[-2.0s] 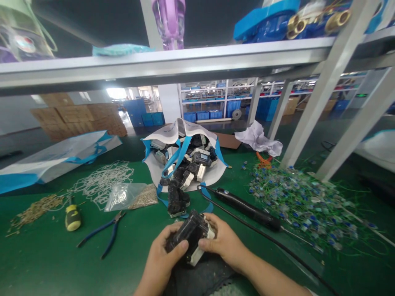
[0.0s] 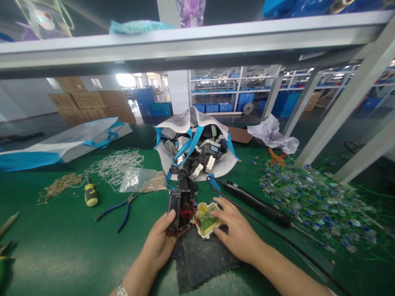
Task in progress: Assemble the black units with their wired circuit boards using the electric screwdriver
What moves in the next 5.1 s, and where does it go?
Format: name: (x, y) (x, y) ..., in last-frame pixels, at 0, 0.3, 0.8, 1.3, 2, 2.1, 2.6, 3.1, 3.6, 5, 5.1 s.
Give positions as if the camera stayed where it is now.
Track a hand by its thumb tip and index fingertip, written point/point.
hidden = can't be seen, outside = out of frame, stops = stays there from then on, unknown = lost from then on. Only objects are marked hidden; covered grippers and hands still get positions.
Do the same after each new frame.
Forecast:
thin white rubber gasket: hidden hidden hidden hidden hidden hidden hidden hidden (215, 241) (208, 229) hidden
left hand: (177, 211)/(182, 207) (176, 209)/(183, 207) (176, 209)/(183, 207) (176, 209)/(183, 207) (176, 211)/(176, 215) (174, 209)/(175, 212) (169, 209)/(165, 203) (198, 233)/(201, 233) (203, 244)/(202, 237) (192, 226)/(188, 229) (191, 222)/(185, 227)
right hand: (216, 229)/(208, 216) (212, 230)/(210, 232) (211, 231)/(213, 234) (218, 215)/(218, 219) (224, 212)/(220, 216) (223, 211)/(219, 213) (220, 213)/(214, 215) (215, 224)/(214, 229) (226, 237)/(226, 237) (221, 226)/(221, 227) (221, 224)/(217, 221)

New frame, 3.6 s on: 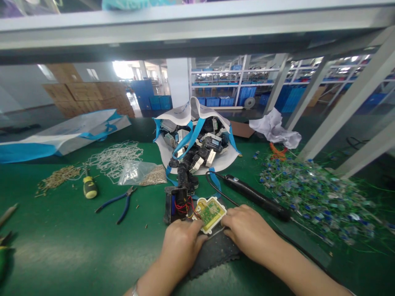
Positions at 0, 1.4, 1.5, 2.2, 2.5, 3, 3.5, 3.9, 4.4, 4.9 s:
white cover with green circuit board: (210, 214) (201, 214) (201, 212) (198, 211) (201, 215) (192, 201) (207, 211) (206, 218) (204, 216) (206, 214)
thin white rubber gasket: (215, 234) (208, 222) hidden hidden hidden (195, 217) (196, 253) (193, 236) (174, 226) (162, 222)
left hand: (203, 236)/(203, 229) (193, 219)/(188, 222) (191, 215)/(186, 220) (187, 215)/(180, 220) (187, 217)/(182, 221) (177, 206)/(173, 214) (198, 219)/(193, 223) (189, 222)/(188, 219) (175, 212)/(174, 210) (166, 200)/(166, 205)
right hand: (226, 230)/(226, 230) (221, 219)/(221, 220) (222, 217)/(218, 214) (217, 206)/(210, 198) (218, 210)/(211, 208) (209, 217)/(207, 217) (196, 274)/(195, 277) (203, 243)/(200, 250) (214, 226)/(200, 207) (218, 222)/(205, 207)

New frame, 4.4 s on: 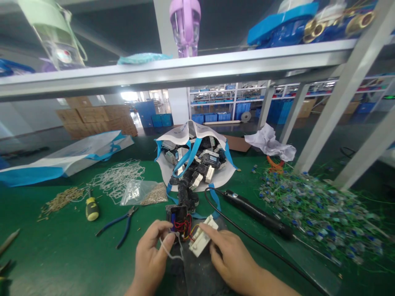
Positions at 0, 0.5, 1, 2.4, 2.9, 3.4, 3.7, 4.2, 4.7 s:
black electric screwdriver: (257, 214) (257, 214) (257, 214) (257, 214) (257, 214) (257, 214) (257, 213) (255, 200) (252, 162)
white cover with green circuit board: (203, 235) (206, 233) (207, 233) (211, 251) (210, 250) (213, 254) (213, 255) (212, 256) (207, 254)
thin white rubber gasket: (173, 247) (162, 242) hidden hidden hidden hidden hidden hidden hidden
left hand: (174, 231)/(173, 229) (165, 220)/(165, 224) (112, 184)/(120, 178) (198, 264)/(204, 263) (199, 261)/(203, 259) (205, 267)/(204, 268) (206, 270)/(206, 268) (202, 269)/(204, 270) (204, 272)/(209, 260)
right hand: (213, 246)/(199, 226) (218, 241)/(204, 225) (219, 239)/(205, 224) unknown

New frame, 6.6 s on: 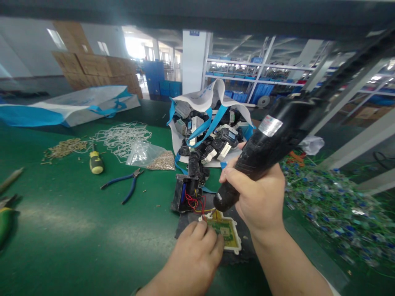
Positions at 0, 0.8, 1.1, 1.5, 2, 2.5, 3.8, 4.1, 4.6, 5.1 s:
black electric screwdriver: (262, 152) (262, 153) (263, 151) (261, 150) (261, 150) (261, 150) (343, 138) (264, 167) (251, 204) (257, 212)
white cover with green circuit board: (223, 232) (223, 231) (223, 231) (224, 231) (224, 231) (224, 230) (216, 212) (208, 204) (200, 197) (206, 204)
left hand: (220, 248)/(223, 238) (218, 249)/(222, 237) (218, 248)/(222, 237) (219, 248)/(223, 237) (219, 247)/(224, 237) (219, 246)/(224, 237) (205, 222)/(210, 213) (202, 214)/(204, 203) (198, 207)/(193, 197) (203, 213)/(197, 202)
right hand: (227, 167)/(237, 150) (234, 163)/(243, 153) (234, 164)/(243, 154) (232, 164)/(242, 154) (234, 163)/(245, 154) (235, 162)/(246, 153) (298, 149)/(319, 144) (247, 166)/(255, 158) (238, 209)/(233, 196) (221, 218)/(221, 228)

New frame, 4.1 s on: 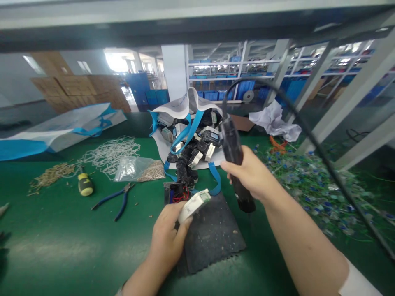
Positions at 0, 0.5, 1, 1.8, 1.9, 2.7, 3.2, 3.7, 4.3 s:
black electric screwdriver: (236, 163) (234, 197) (239, 204) stops
black unit housing with battery and wires: (177, 194) (177, 194) (177, 194) (177, 194) (177, 194) (176, 201) (176, 203) (155, 201) (137, 205)
white cover with green circuit board: (194, 206) (184, 199) (189, 205) (202, 211) (202, 214) (204, 224) (200, 225) (202, 225) (201, 229)
left hand: (189, 215)/(190, 205) (182, 209)/(180, 201) (187, 215)/(184, 205) (195, 233)/(201, 231) (169, 213)/(174, 215) (169, 191)/(160, 183) (171, 193)/(172, 188) (152, 192)/(151, 183) (137, 194)/(143, 185)
right hand: (222, 164)/(228, 155) (224, 205)/(218, 194) (206, 216)/(208, 225) (211, 230)/(204, 234) unknown

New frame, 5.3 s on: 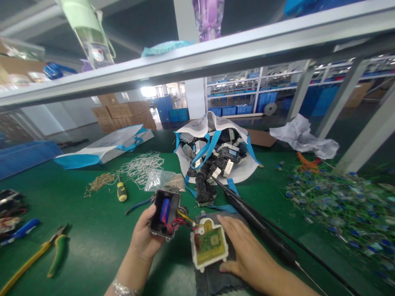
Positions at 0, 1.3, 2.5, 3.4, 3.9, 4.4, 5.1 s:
black unit housing with battery and wires: (165, 214) (113, 220) (107, 220) stops
white cover with green circuit board: (209, 244) (137, 227) stops
closed black unit: (206, 190) (206, 190) (214, 213) (219, 223) (215, 222) stops
blue-handled cutting pliers: (141, 205) (141, 205) (141, 205) (159, 200) (237, 273) (230, 260) (207, 268)
left hand: (158, 204)/(166, 198) (112, 201)/(107, 198) (203, 205)/(203, 200) (160, 193)/(159, 198) (239, 256)/(231, 266) (198, 249)/(191, 239) (198, 252)/(200, 254)
right hand: (225, 271)/(217, 219) (224, 271)/(215, 227) (234, 230)/(236, 205) (244, 228)/(245, 213) (217, 286)/(217, 238) (227, 281)/(225, 266) (211, 290)/outside

